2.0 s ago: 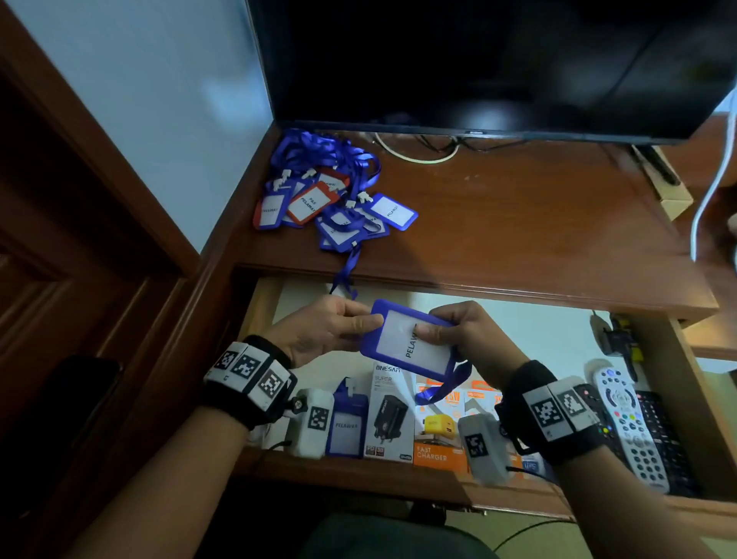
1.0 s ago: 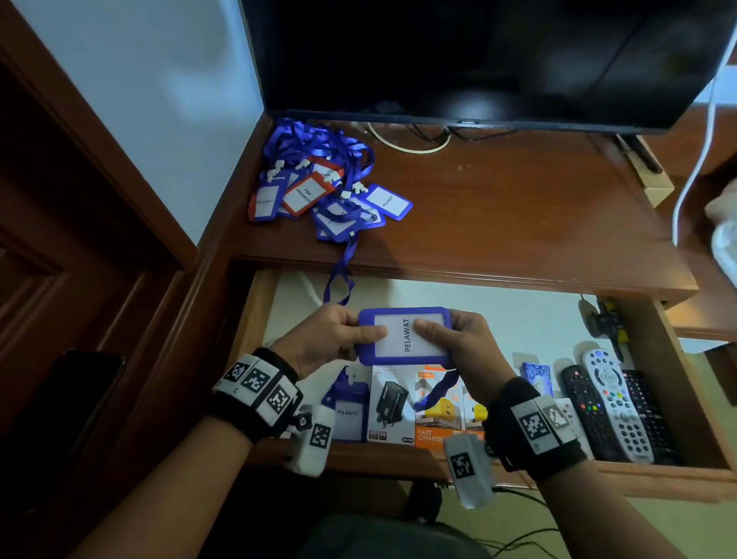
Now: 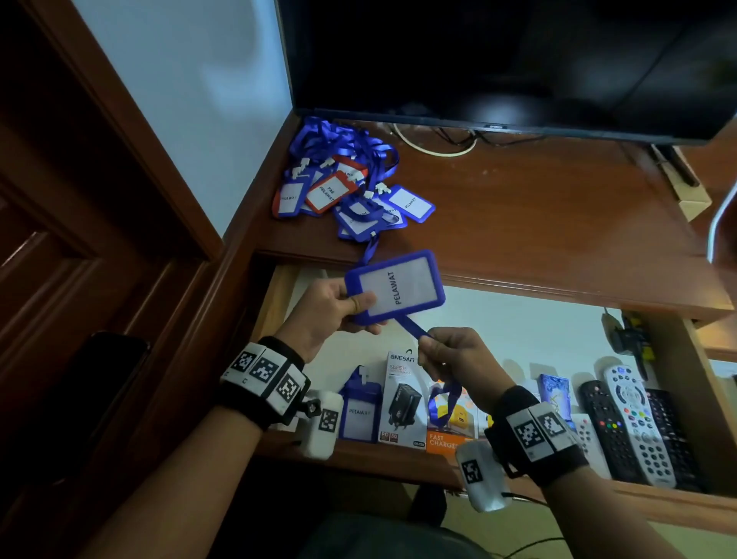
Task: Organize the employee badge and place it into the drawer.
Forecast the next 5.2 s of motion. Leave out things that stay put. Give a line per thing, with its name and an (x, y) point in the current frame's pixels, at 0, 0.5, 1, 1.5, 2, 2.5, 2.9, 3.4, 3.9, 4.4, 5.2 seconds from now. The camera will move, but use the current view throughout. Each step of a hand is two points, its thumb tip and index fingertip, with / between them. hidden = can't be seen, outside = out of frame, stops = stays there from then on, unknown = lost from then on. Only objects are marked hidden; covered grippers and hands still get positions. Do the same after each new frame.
blue badge holder with lanyard: (395, 287) (392, 324) (410, 354) (425, 366) (440, 387) (425, 382) (435, 353) (429, 293) (402, 272) (390, 274) (405, 393)
left hand: (373, 293)/(379, 293) (387, 321)/(377, 321) (398, 345)/(384, 342) (409, 359)/(384, 358) (416, 374)/(414, 375) (403, 373)/(407, 372) (409, 342)/(408, 343) (399, 297)/(397, 308) (375, 278)/(382, 281) (372, 275)/(371, 287) (387, 371)/(374, 372)
right hand: (419, 337)/(422, 364) (414, 308)/(399, 331) (424, 300)/(410, 321) (444, 298)/(432, 311) (461, 299)/(443, 305) (445, 318)/(445, 330) (443, 283)/(409, 317) (415, 318)/(401, 324) (411, 312)/(400, 339) (409, 329)/(410, 357) (414, 346)/(412, 365)

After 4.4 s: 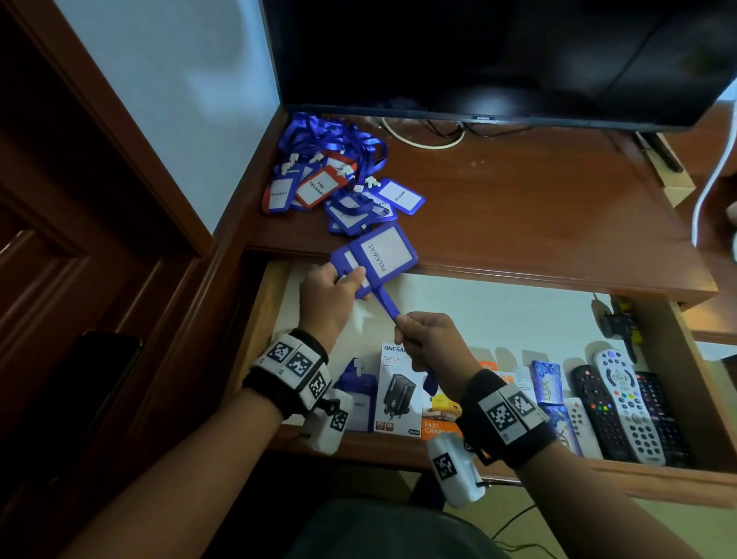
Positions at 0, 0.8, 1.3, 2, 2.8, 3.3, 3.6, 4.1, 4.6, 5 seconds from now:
blue badge holder with lanyard: (375, 258) (396, 376) (413, 339) (435, 280) (339, 380) (320, 389) (320, 394) (323, 389) (332, 382) (332, 382)
blue badge holder with lanyard: (400, 196) (400, 196) (400, 196) (400, 196) (400, 196) (398, 193) (403, 197) (435, 232) (456, 263) (528, 255)
left hand: (362, 265)/(361, 277) (379, 360)/(367, 362) (382, 335)/(398, 317) (395, 288)/(410, 280) (336, 361)/(327, 364) (325, 365)/(315, 367) (323, 369)/(315, 371) (336, 351)/(338, 336) (406, 260)/(403, 222) (413, 221)/(410, 222)
right hand: (400, 317)/(401, 344) (406, 334)/(404, 353) (396, 326)/(389, 330) (416, 324)/(408, 324) (426, 257)/(425, 258) (395, 237)/(399, 203) (399, 239)/(406, 208) (416, 276)/(444, 252) (469, 275)/(468, 271) (535, 272)/(557, 271)

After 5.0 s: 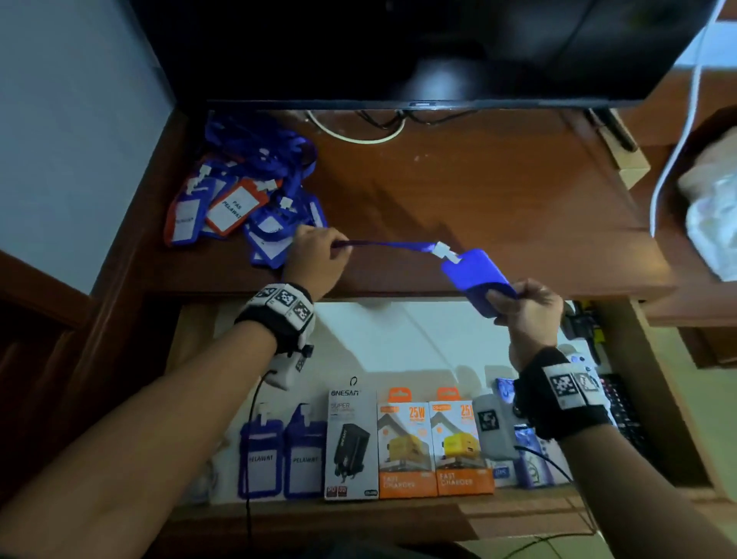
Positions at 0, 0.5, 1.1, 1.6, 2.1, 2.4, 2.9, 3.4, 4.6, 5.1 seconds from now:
blue badge holder with lanyard: (479, 280) (581, 328) (503, 319) (441, 391) (405, 411) (385, 399) (377, 392) (387, 427) (340, 398) (319, 356)
left hand: (347, 246)/(345, 245) (318, 190)/(321, 194) (458, 295)/(462, 312) (408, 350)/(419, 349) (400, 359)/(404, 350) (373, 350)/(380, 340) (356, 351)/(357, 341) (363, 405)/(364, 364) (305, 390)/(314, 378) (296, 368)/(302, 349)
right hand: (488, 298)/(512, 299) (584, 325)/(578, 336) (495, 326)/(505, 334) (440, 384)/(435, 370) (402, 349)/(390, 329) (383, 370)/(377, 346) (383, 382)/(379, 388) (392, 419)/(389, 421) (366, 435)/(366, 440) (365, 411)/(363, 448)

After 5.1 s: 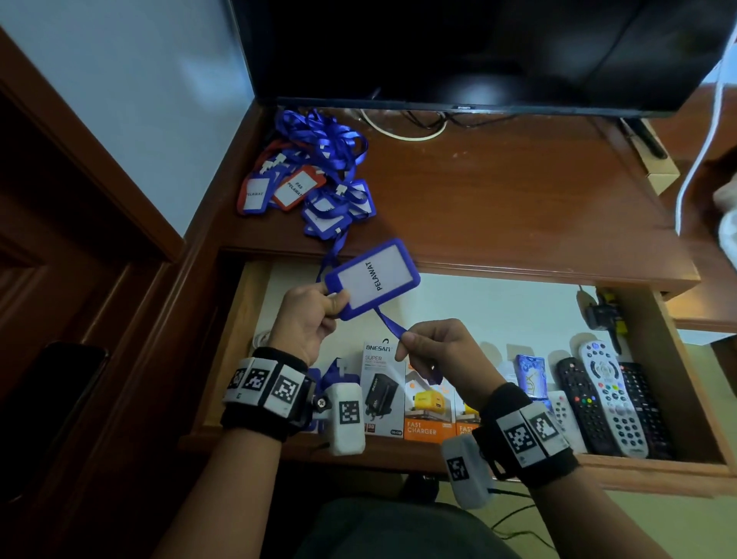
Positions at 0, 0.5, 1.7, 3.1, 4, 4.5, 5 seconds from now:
blue badge holder with lanyard: (373, 278) (372, 272) (399, 270) (368, 268) (404, 325) (417, 373) (409, 262)
left hand: (347, 300)/(353, 286) (351, 289)/(354, 281) (369, 281)/(373, 275) (344, 289)/(343, 283) (379, 320)/(378, 318) (390, 358)/(400, 349) (381, 279)/(385, 267)
right hand: (404, 332)/(401, 358) (397, 325)/(394, 350) (378, 313)/(365, 301) (388, 321)/(397, 322) (412, 308)/(416, 311) (417, 325)/(440, 340) (406, 310)/(424, 328)

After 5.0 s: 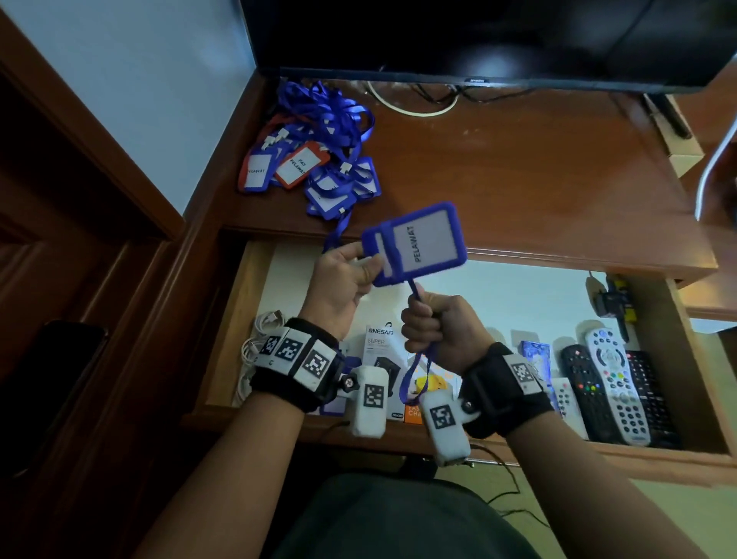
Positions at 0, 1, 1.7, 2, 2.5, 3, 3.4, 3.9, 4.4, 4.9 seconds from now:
blue badge holder with lanyard: (415, 244) (402, 307) (426, 309) (411, 271) (379, 304) (295, 383) (294, 378) (290, 376) (299, 374) (299, 374)
left hand: (385, 261)/(390, 249) (393, 308)/(391, 297) (393, 301)/(401, 281) (387, 273)/(392, 259) (340, 306)/(349, 293) (290, 368)/(292, 363) (300, 352)/(294, 353) (313, 344)/(314, 328) (313, 256)/(310, 246) (340, 213)/(329, 185)
right hand: (410, 294)/(428, 313) (415, 294)/(424, 315) (407, 306)/(400, 311) (393, 300)/(403, 310) (394, 316)/(377, 329) (372, 277)/(367, 289) (333, 241)/(331, 246) (322, 250)/(322, 252) (371, 224)/(374, 231) (406, 226)/(411, 233)

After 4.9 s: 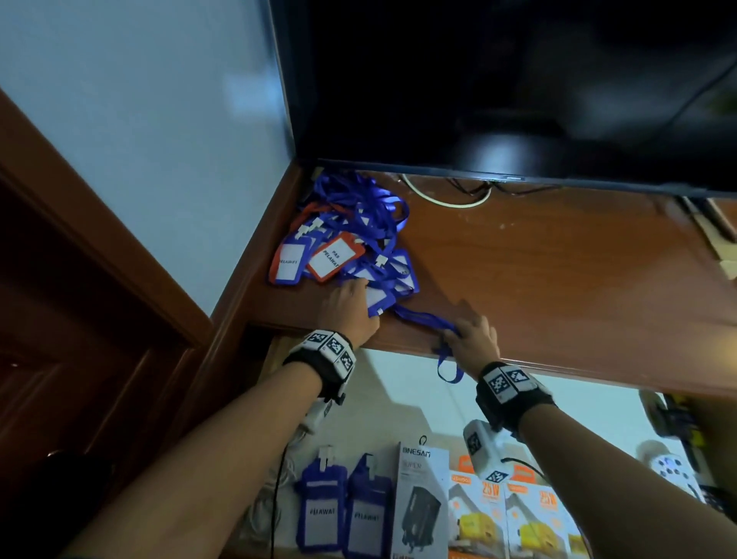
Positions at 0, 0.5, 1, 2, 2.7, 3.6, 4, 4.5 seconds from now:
blue badge holder with lanyard: (372, 294) (339, 270) (419, 336) (462, 394) (516, 414) (485, 443) (457, 499) (467, 490)
left hand: (376, 315)/(365, 283) (326, 261)/(318, 274) (398, 308)/(394, 332) (467, 361)/(449, 369) (538, 432)/(519, 428) (540, 492)/(505, 424) (517, 478)/(508, 462) (501, 484)/(488, 470)
right hand: (446, 331)/(449, 336) (444, 331)/(452, 334) (437, 356)/(454, 312) (556, 400)/(550, 398) (530, 392)/(519, 415) (524, 434)/(531, 451) (517, 461)/(512, 451) (538, 453)/(550, 458)

